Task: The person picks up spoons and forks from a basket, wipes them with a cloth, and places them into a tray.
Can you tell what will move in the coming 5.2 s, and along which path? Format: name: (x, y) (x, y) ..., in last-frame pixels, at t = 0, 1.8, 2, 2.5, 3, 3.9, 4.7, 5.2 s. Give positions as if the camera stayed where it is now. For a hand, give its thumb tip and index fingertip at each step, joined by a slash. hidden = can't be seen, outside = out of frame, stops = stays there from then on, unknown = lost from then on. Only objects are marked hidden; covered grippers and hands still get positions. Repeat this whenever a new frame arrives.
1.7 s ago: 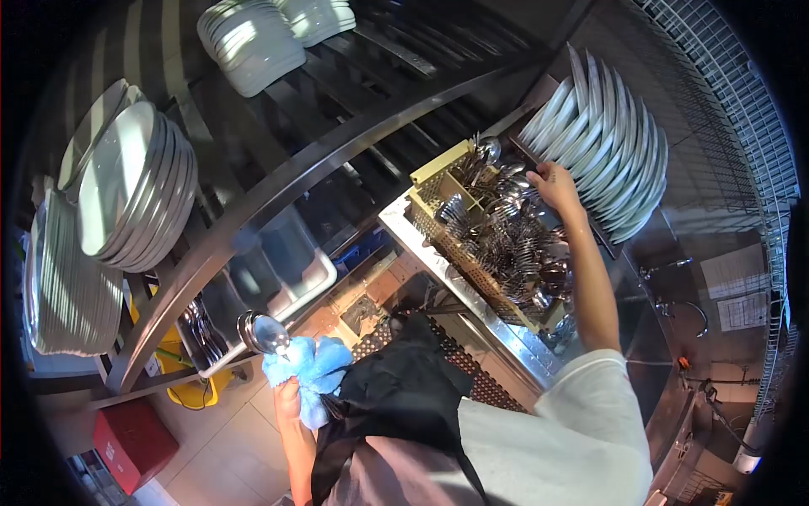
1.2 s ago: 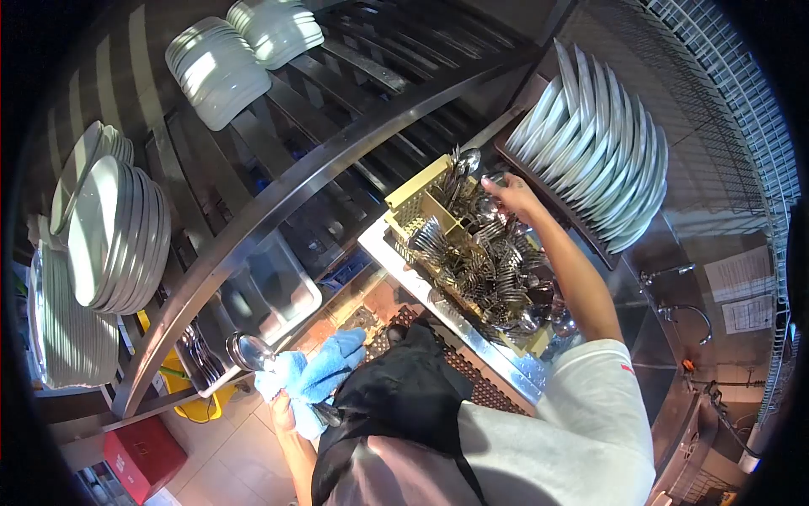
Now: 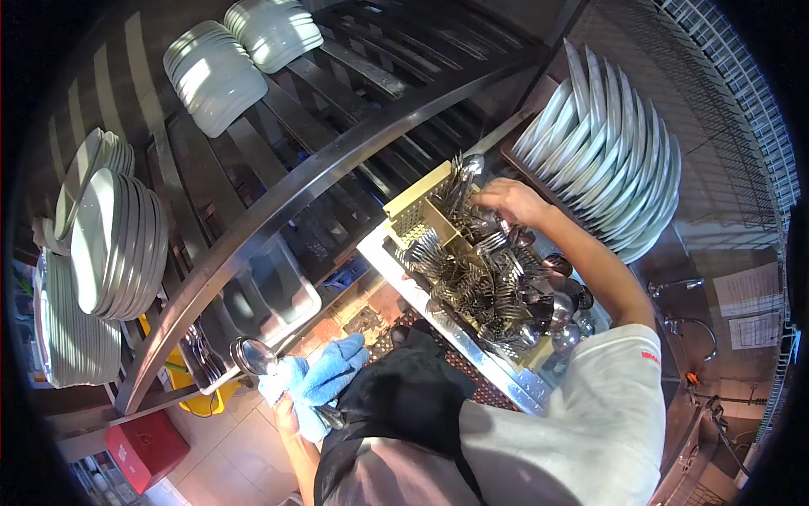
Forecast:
light blue cloth: hidden hidden (281, 430) (275, 437) hidden hidden (281, 423) (262, 451)
large bunch of steel spoons: hidden hidden (258, 387) (253, 396) hidden hidden (254, 385) (231, 415)
small bunch of steel spoons: (487, 213) (337, 367) (269, 413) (260, 421) hidden hidden hidden hidden
steel spoon: hidden hidden hidden hidden hidden (483, 197) (276, 424) (227, 427)
right hand: (498, 205)/(476, 199) (340, 320)/(328, 305) (263, 379)/(256, 364) (250, 401)/(244, 381) (335, 343)/(324, 311) (478, 203)/(473, 196) (259, 401)/(261, 404) (217, 433)/(217, 411)

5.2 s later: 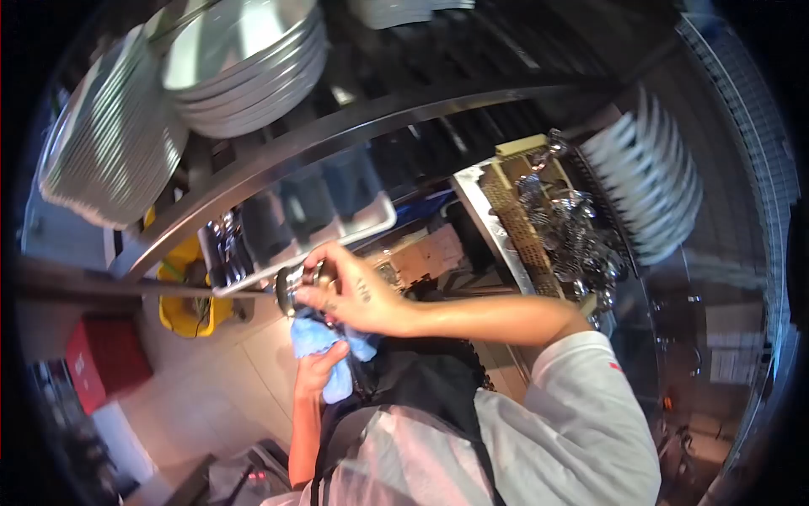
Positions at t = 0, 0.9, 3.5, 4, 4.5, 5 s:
light blue cloth: (329, 347) (368, 292) (307, 420) (311, 349) (316, 304) (282, 309)
large bunch of steel spoons: (301, 292) (308, 265) (272, 419) (257, 363) (258, 317) (245, 319)
left hand: (347, 345)/(331, 312) (353, 301)/(349, 296) (299, 443)/(294, 428) (282, 379)/(281, 369) (279, 326)/(280, 322) (264, 336)/(261, 328)
right hand: (307, 293)/(314, 266) (416, 277)/(413, 289) (287, 426)/(274, 409) (312, 271)/(304, 285) (319, 224)/(316, 232) (269, 288)/(264, 292)

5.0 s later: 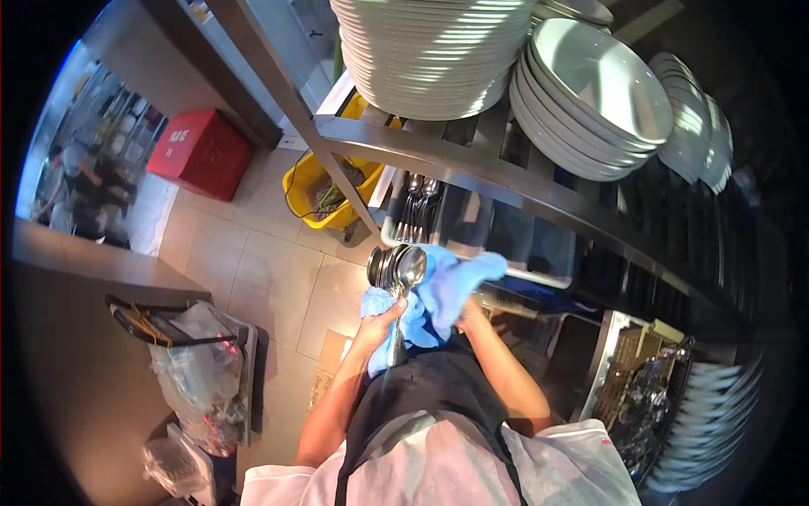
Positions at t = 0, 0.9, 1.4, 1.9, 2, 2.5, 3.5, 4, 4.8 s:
light blue cloth: (434, 296) (374, 264) (364, 256) (381, 279) (380, 273) (389, 253) (377, 255) (369, 265) (373, 266)
large bunch of steel spoons: (398, 275) (315, 274) (333, 253) (363, 255) (362, 254) (361, 255) (342, 267) stops
steel spoon: hidden (355, 290) (400, 242) hidden hidden hidden hidden hidden hidden
left hand: (403, 302)/(403, 292) (325, 302)/(331, 302) (347, 277)/(353, 284) (361, 271)/(362, 281) (368, 275)/(369, 280) (366, 287)/(368, 289) (339, 295)/(347, 285) (346, 309)/(353, 295) (343, 297)/(353, 295)
right hand: (438, 271)/(427, 266) (404, 250)/(406, 241) (379, 251)/(375, 249) (385, 259)/(383, 254) (378, 259)/(378, 252) (402, 236)/(403, 223) (390, 237)/(390, 228) (376, 247)/(381, 234) (384, 228)/(385, 221)

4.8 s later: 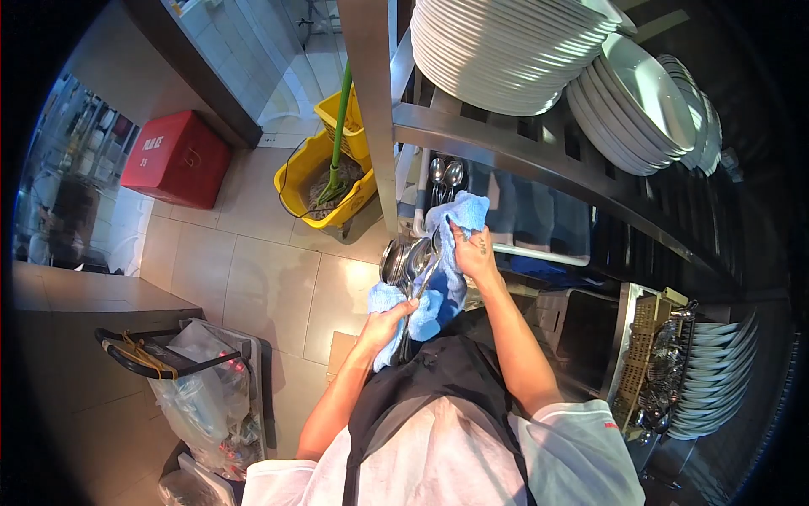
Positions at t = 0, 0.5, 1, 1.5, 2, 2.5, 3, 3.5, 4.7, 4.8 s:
light blue cloth: (442, 263) (456, 243) (424, 269) (433, 259) (448, 252) (425, 265) (430, 277) (454, 262) (439, 263) (442, 264)
large bunch of steel spoons: (404, 268) (395, 272) (393, 269) (401, 258) (425, 265) (397, 267) (398, 258) (428, 269) stops
steel spoon: (429, 271) (436, 282) (462, 232) hidden hidden hidden hidden hidden hidden hidden
steel spoon: hidden hidden hidden hidden (441, 264) (453, 223) hidden hidden hidden hidden
left hand: (413, 300)/(417, 296) (408, 306)/(408, 305) (413, 297)/(410, 302) (415, 277)/(412, 294) (432, 290)/(425, 304) (418, 291)/(416, 309) (408, 280)/(412, 289) (433, 299)/(434, 301) (427, 283)/(428, 290) (431, 290)/(430, 299)
right hand: (451, 222)/(450, 215) (478, 226)/(481, 217) (439, 258)/(433, 264) (447, 213)/(436, 227) (465, 229)/(462, 229) (428, 258)/(431, 265) (445, 244)/(430, 254) (470, 232)/(468, 243) (438, 246)/(435, 247) (453, 243)/(450, 248)

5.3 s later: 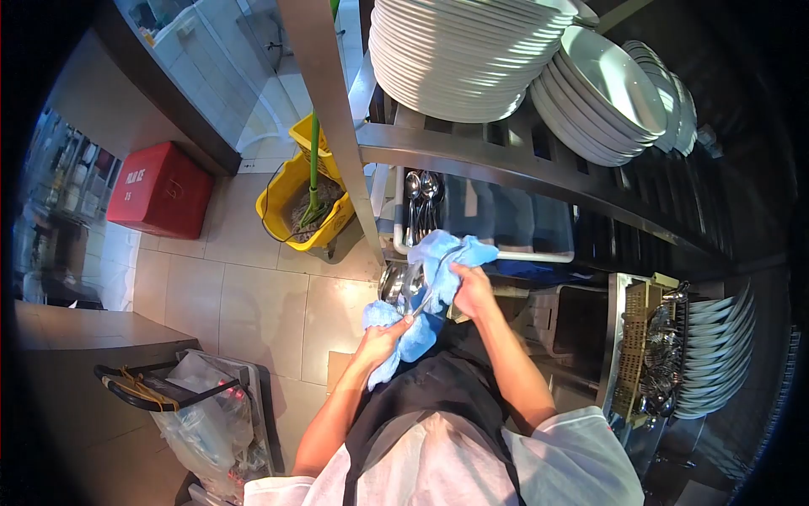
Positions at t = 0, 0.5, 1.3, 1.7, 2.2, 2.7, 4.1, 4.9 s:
light blue cloth: (431, 283) (425, 281) (410, 287) (415, 280) (423, 267) (416, 279) (418, 296) (401, 283)
large bunch of steel spoons: (401, 286) (382, 283) (396, 265) (398, 276) (383, 272) (382, 275) (393, 273) (380, 266)
steel spoon: (426, 299) (411, 297) (420, 207) hidden hidden hidden hidden hidden
left hand: (410, 320)/(408, 327) (396, 306)/(394, 328) (409, 286)/(411, 291) (414, 306)/(410, 316) (406, 296)/(403, 325) (397, 294)/(402, 319) (402, 291)/(406, 304) (401, 290)/(403, 313)
right hand: (459, 257)/(452, 244) (440, 257)/(437, 250) (418, 251)/(418, 253) (424, 243)/(425, 247) (448, 236)/(448, 225) (430, 240)/(430, 246) (420, 272)/(412, 264) (419, 257)/(415, 255)

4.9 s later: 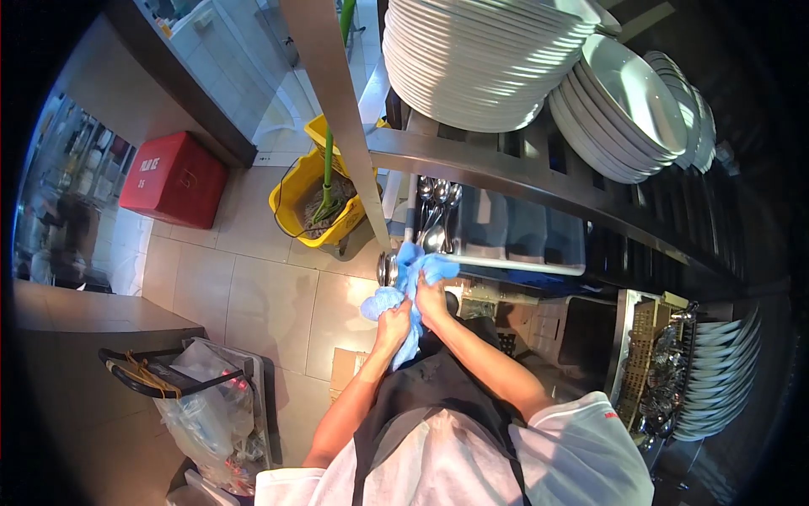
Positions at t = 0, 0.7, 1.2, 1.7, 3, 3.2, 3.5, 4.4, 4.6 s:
light blue cloth: (408, 288) (432, 293) (436, 293) (435, 280) (415, 312) (406, 310) (404, 317) (416, 292) (424, 287)
large bunch of steel spoons: (388, 271) (415, 278) (418, 287) (404, 279) (421, 296) (419, 297) (410, 285) (405, 266) (398, 263)
left hand: (408, 296)/(409, 319) (417, 302)/(425, 304) (426, 323)/(425, 321) (418, 311)/(421, 319) (390, 314)/(409, 307) (392, 337)/(405, 329) (406, 330)/(408, 331) (406, 311)/(410, 312) (401, 310)/(400, 313)
right hand: (428, 263)/(424, 261) (438, 264)/(430, 258) (454, 257)/(438, 259) (459, 251)/(461, 243) (423, 277)/(420, 261) (420, 276)/(417, 258) (407, 275)/(409, 257) (433, 262)/(437, 246) (451, 247)/(465, 232)

